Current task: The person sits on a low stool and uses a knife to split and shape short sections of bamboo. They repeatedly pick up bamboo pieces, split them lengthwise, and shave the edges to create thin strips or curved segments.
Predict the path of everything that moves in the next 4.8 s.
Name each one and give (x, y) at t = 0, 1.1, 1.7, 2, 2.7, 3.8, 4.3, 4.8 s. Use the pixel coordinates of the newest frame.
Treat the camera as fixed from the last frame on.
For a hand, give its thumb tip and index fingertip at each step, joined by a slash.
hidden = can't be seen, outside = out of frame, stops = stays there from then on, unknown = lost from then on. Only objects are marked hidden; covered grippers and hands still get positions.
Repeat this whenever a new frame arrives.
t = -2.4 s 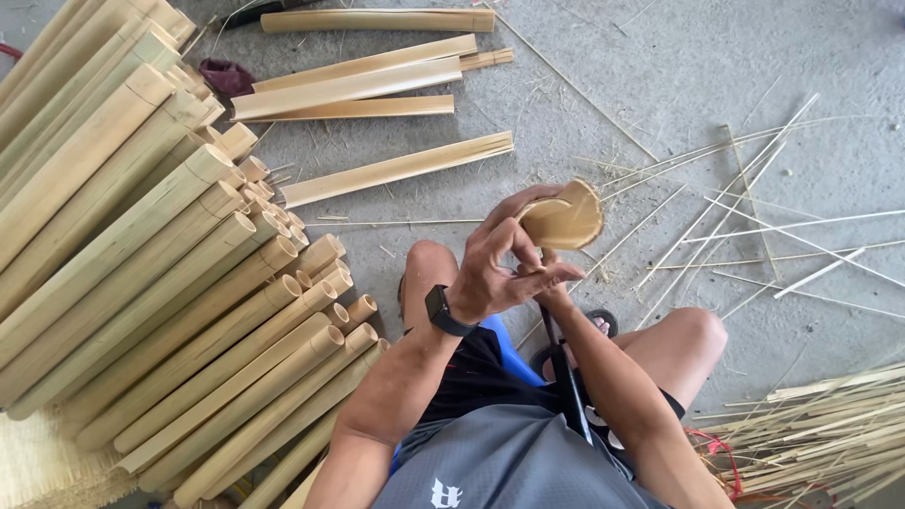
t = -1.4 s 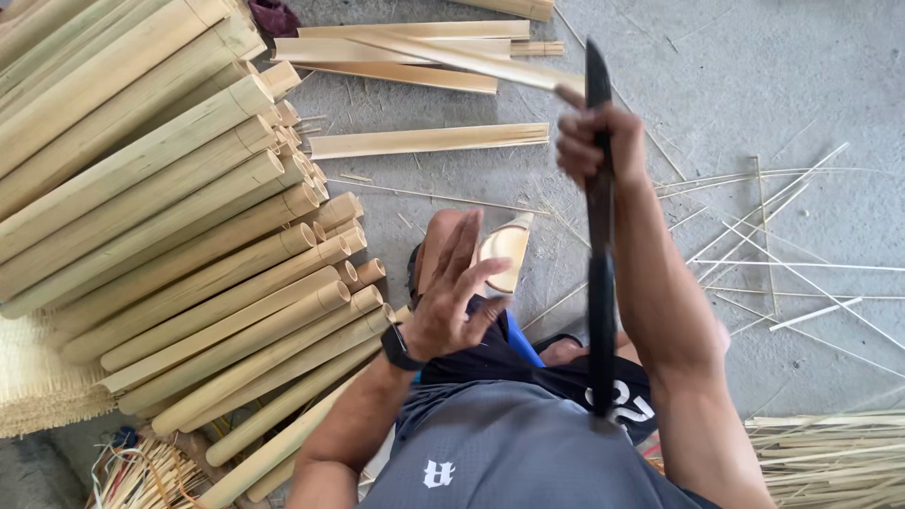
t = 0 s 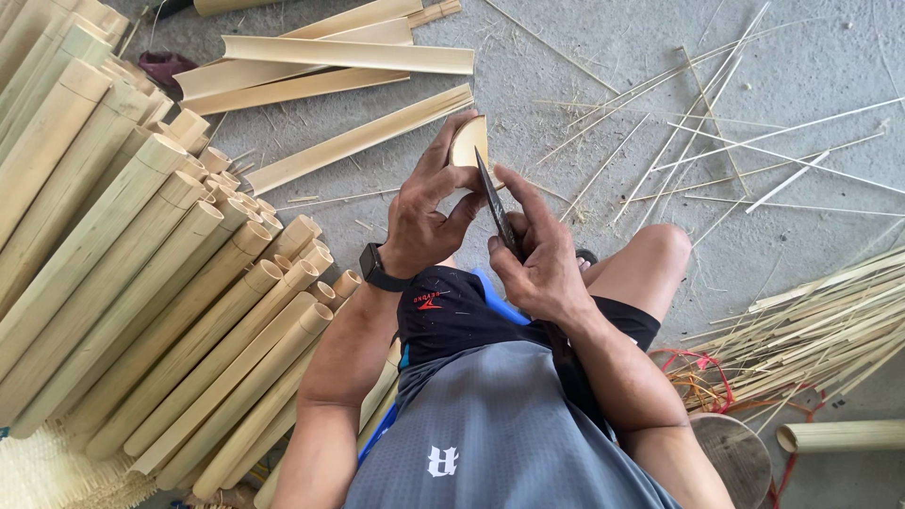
long black-handled knife: (509, 240) (507, 234) (508, 238) (507, 241) (517, 250) (509, 240) (511, 226) (511, 206)
curved bamboo section with slit end: (470, 146) (464, 149) (470, 150) (470, 152) (480, 154) (477, 162) (481, 152) (474, 137)
left hand: (487, 198)/(481, 180) (485, 199)/(471, 179) (487, 199)/(486, 178) (486, 199)/(485, 179) (499, 210)/(497, 188) (491, 198)/(489, 179) (493, 189)/(480, 173) (492, 174)/(482, 161)
right hand: (502, 246)/(506, 165) (497, 233)/(502, 166) (500, 240)/(517, 154) (502, 245)/(518, 157) (509, 258)/(524, 160) (504, 243)/(532, 151) (507, 235)/(536, 141) (504, 212)/(522, 135)

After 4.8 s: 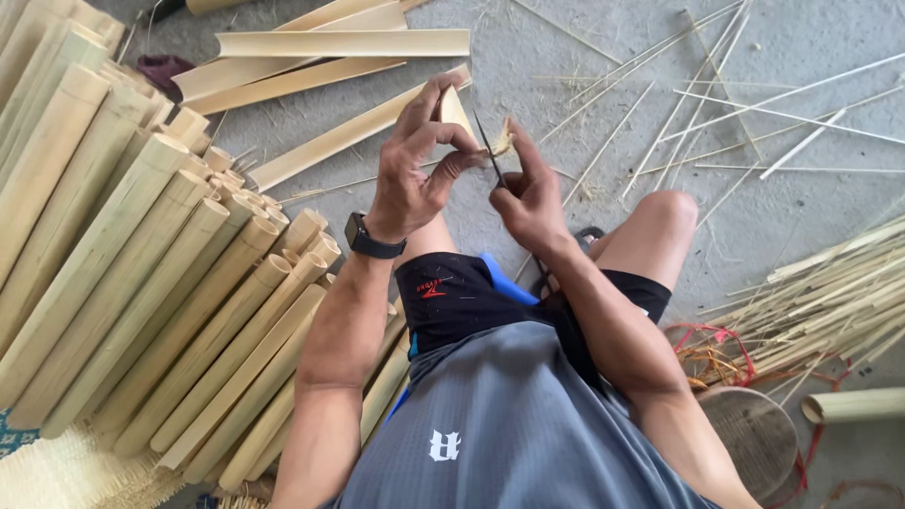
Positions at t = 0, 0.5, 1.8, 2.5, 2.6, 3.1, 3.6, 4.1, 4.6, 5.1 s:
long black-handled knife: (509, 195) (504, 225) (510, 230) (499, 207) (501, 208) (505, 231) (502, 237) (509, 222) (500, 201) (533, 288)
curved bamboo section with slit end: (467, 127) (482, 153) (495, 160) (486, 146) (485, 138) (496, 161) (493, 164) (497, 157) (501, 141) (495, 155)
left hand: (486, 164)/(475, 151) (481, 184)/(477, 168) (491, 195)/(485, 181) (472, 179)/(468, 168) (467, 176)/(462, 162) (482, 202)/(480, 180) (480, 203)/(482, 178) (489, 191)/(478, 176) (500, 181)/(483, 167) (510, 185)/(480, 173)
right hand: (503, 201)/(516, 123) (500, 229)/(528, 132) (511, 239)/(543, 142) (494, 222)/(506, 133) (501, 218)/(515, 139) (502, 239)/(535, 143) (500, 243)/(531, 145) (496, 232)/(517, 122) (494, 209)/(511, 137) (484, 203)/(499, 151)

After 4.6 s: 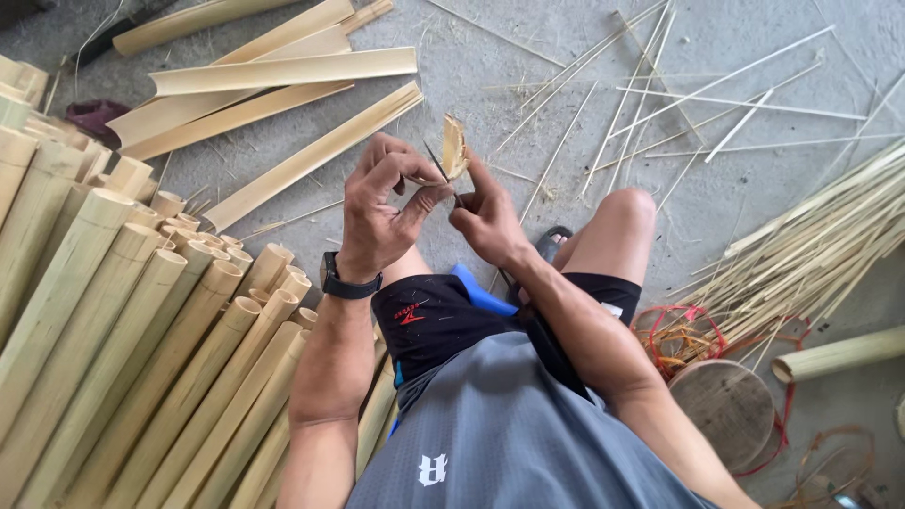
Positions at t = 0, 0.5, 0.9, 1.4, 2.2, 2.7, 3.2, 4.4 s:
long black-handled knife: (461, 206) (509, 286) (500, 293) (500, 298) (507, 291) (513, 314) (516, 301) (597, 155)
curved bamboo section with slit end: (451, 148) (449, 162) (442, 178) (447, 208) (445, 210) (446, 222) (443, 139) (571, 129)
narrow bamboo slat: hidden hidden hidden hidden hidden hidden (397, 136) (385, 252)
left hand: (453, 191)/(433, 179) (463, 193)/(431, 186) (479, 207)/(428, 204) (502, 243)/(441, 241) (499, 260)/(436, 257) (484, 250)/(422, 247) (460, 163)/(439, 158) (453, 299)/(453, 279)
right hand: (456, 216)/(463, 142) (449, 209)/(457, 155) (452, 222)/(454, 170) (434, 217)/(448, 187) (433, 212)/(457, 185) (463, 264)/(463, 254) (482, 267)/(477, 269) (569, 148)/(573, 130)

